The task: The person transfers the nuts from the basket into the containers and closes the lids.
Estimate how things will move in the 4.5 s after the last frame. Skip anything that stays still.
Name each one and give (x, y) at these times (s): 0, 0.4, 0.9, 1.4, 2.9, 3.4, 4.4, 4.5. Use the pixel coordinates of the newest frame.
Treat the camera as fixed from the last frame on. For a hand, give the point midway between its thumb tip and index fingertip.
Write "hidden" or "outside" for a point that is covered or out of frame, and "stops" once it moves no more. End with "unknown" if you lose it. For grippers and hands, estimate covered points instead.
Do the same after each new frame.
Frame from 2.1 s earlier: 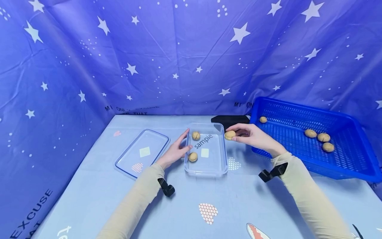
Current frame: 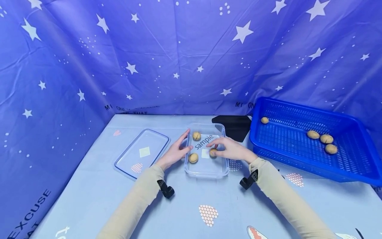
walnut: (213, 153) (204, 160) stops
right hand: (213, 151) (217, 148) (225, 148) (236, 145) (278, 131) (289, 128) (308, 127) (309, 128)

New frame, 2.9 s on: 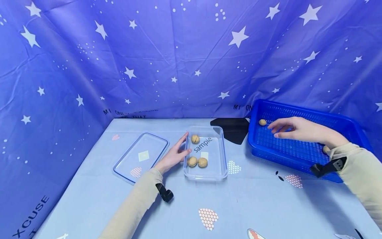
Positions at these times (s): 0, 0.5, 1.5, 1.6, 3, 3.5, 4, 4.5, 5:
walnut: (323, 140) (323, 140) (323, 140) (323, 140) (319, 139) (312, 141) (305, 140) (301, 132) (297, 127)
right hand: (275, 133) (286, 130) (305, 129) (306, 129) (324, 135) (316, 141) (310, 140) (304, 131) (302, 125)

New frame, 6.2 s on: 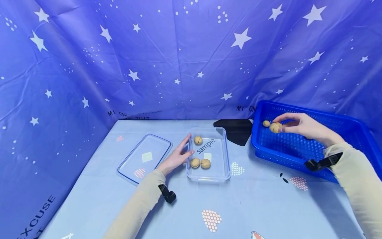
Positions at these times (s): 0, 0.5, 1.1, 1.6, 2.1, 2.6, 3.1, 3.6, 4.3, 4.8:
walnut: (276, 127) (261, 133) (242, 141) (230, 147) (220, 155) (218, 164) (216, 161) stops
right hand: (281, 125) (265, 131) (246, 140) (233, 147) (223, 155) (221, 158) (225, 153) (232, 150) (241, 144) (250, 141)

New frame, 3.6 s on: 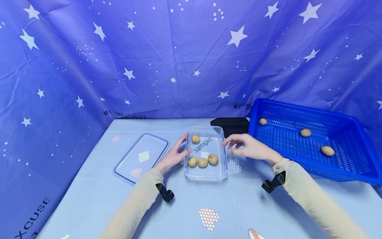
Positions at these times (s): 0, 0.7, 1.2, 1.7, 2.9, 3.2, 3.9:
right hand: (229, 148) (238, 143) (247, 139) (259, 135) (295, 123) (302, 122) (314, 122)

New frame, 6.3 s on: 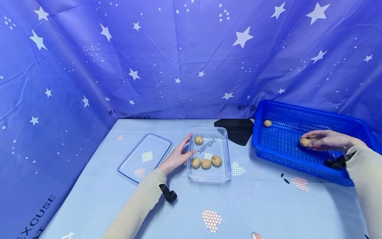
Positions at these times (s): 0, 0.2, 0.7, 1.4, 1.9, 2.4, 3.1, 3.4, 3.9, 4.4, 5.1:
walnut: (305, 142) (304, 140) (303, 132) (299, 127) (287, 128) (273, 130) (248, 134) (239, 136) (224, 141) (216, 146) (201, 149)

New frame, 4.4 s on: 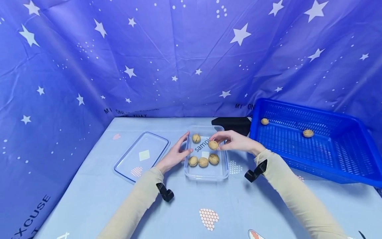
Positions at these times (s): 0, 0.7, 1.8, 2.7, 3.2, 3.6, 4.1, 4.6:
walnut: (213, 145) (198, 148) stops
right hand: (216, 146) (213, 146) (228, 140) (258, 126) (273, 120) (281, 119) (290, 117) (297, 120)

